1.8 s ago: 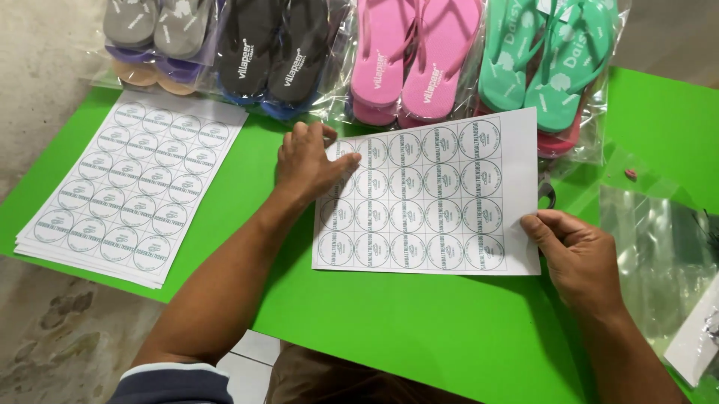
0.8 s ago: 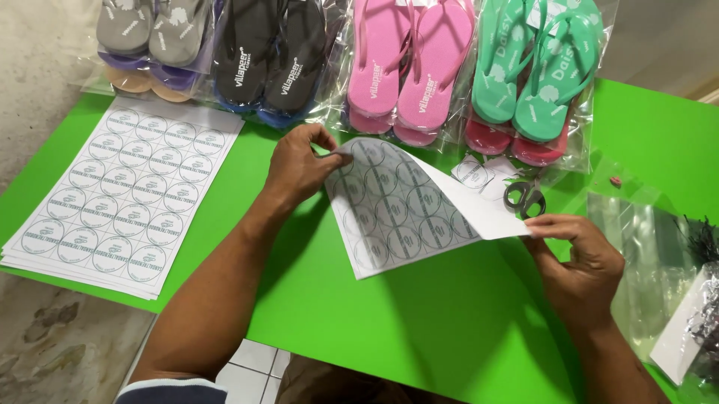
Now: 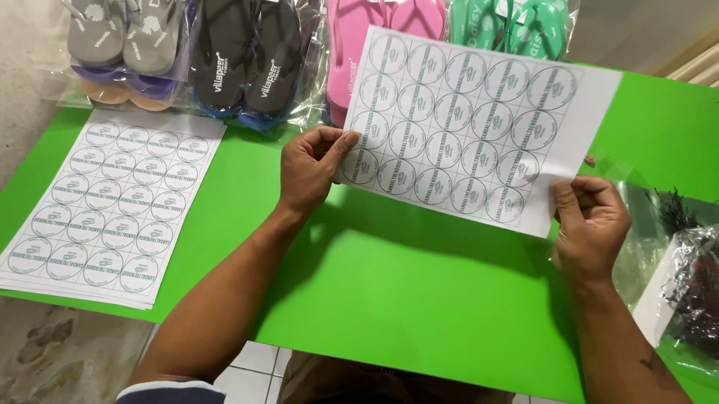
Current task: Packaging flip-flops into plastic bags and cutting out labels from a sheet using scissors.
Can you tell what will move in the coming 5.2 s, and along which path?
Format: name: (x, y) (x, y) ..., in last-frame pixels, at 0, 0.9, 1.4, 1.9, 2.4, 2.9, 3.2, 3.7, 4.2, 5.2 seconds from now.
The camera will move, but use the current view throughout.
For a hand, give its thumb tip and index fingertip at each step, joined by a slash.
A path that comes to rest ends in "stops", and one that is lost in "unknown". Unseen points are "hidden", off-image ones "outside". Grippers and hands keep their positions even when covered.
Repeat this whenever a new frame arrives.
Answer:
white sheet of round labels: (470, 129) (392, 100) (391, 98) (398, 111) (404, 143) (404, 143) (406, 164) outside (422, 96) (411, 99)
black-handled scissors: (509, 178) (509, 178) (509, 178) (506, 226) (476, 226) (515, 193) (559, 182) (615, 159) (542, 102) (556, 103)
left hand: (353, 138)/(353, 141) (335, 123)/(332, 139) (333, 120)/(330, 137) (343, 130)/(336, 140) (445, 223)/(427, 184) (507, 204)/(500, 138) (425, 128)/(399, 101) (366, 4)/(378, 14) (433, 165)/(428, 183) (440, 162)/(439, 182)
right hand: (557, 184)/(569, 183) (527, 201)/(528, 207) (513, 222)/(525, 199) (482, 257)/(501, 260) (479, 281)/(491, 274) (481, 224)/(483, 231) (512, 203)/(520, 197) (573, 158)/(565, 151) (489, 110)/(531, 101) (516, 113)/(549, 112)

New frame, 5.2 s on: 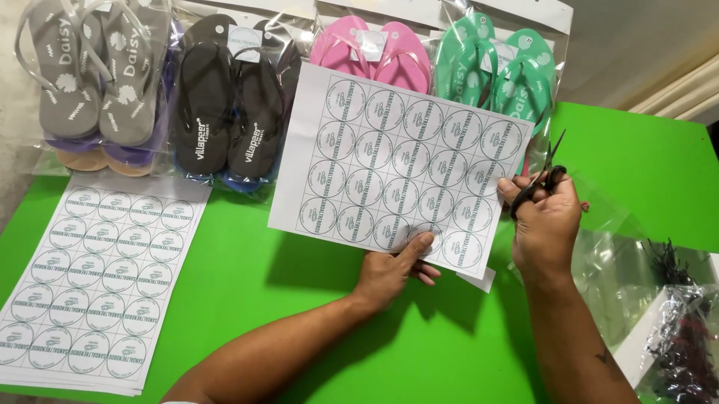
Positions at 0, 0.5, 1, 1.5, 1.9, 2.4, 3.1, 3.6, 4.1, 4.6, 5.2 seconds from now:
white sheet of round labels: (398, 168) (375, 171) (380, 175) (393, 167) (398, 157) (400, 164) (402, 166) (404, 167) (410, 162) (460, 157) (386, 174)
black-handled scissors: (543, 177) (516, 179) (518, 177) (536, 179) (535, 179) (538, 179) (539, 177) (539, 176) (547, 172) (610, 164) (524, 187)
left hand: (429, 235)/(429, 250) (419, 224)/(424, 239) (399, 225)/(409, 244) (391, 216)/(411, 253) (389, 215)/(400, 247) (393, 217)/(399, 245) (394, 218)/(401, 248) (395, 218)/(402, 248) (388, 216)/(391, 261) (384, 215)/(395, 259) (438, 243)/(433, 267)
right hand: (504, 178)/(537, 178) (481, 186)/(510, 182) (480, 186)/(511, 181) (498, 182)/(532, 177) (497, 183)/(532, 179) (497, 182)/(532, 179) (500, 182)/(534, 179) (501, 182)/(536, 179) (512, 183)/(542, 172) (571, 176)/(601, 167) (486, 185)/(517, 184)

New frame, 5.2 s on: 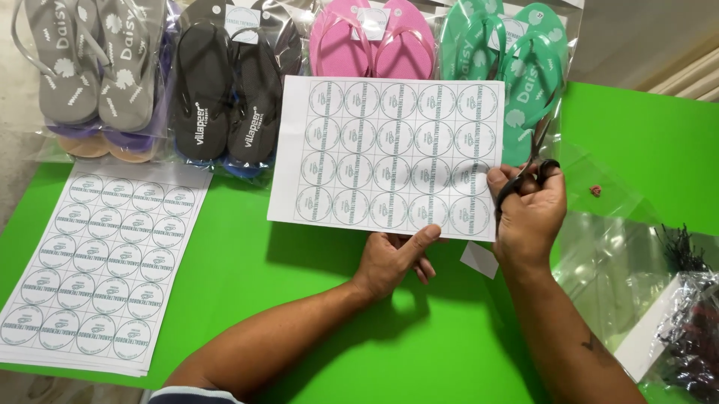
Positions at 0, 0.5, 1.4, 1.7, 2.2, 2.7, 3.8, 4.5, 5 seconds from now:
white sheet of round labels: (388, 156) (375, 157) (355, 149) (359, 151) (363, 159) (374, 166) stops
black-handled scissors: (531, 168) (516, 168) (484, 281) (450, 289) (444, 280) (446, 273) (445, 271) stops
left hand: (440, 227)/(435, 251) (419, 213)/(424, 243) (412, 209)/(422, 222) (420, 211)/(428, 235) (426, 222)/(428, 249) (436, 232)/(442, 254) (436, 234)/(442, 249) stops
right hand: (492, 167)/(524, 166) (481, 175)/(513, 165) (447, 302)/(440, 289) (430, 313)/(435, 324) (444, 289)/(425, 316) (443, 282)/(429, 309) (441, 279)/(431, 312) stops

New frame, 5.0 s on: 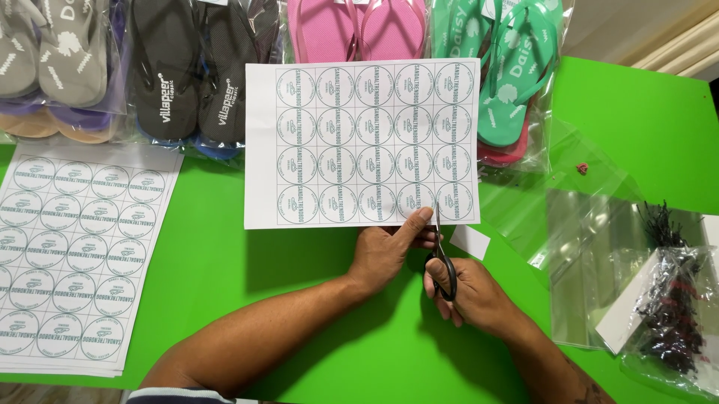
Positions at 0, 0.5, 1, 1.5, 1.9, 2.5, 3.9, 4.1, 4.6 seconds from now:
left hand: (429, 213)/(436, 229) (429, 212)/(437, 231) (429, 212)/(436, 231) (419, 199)/(422, 218) (423, 203)/(428, 221) (424, 204)/(430, 224) (428, 212)/(434, 234) stops

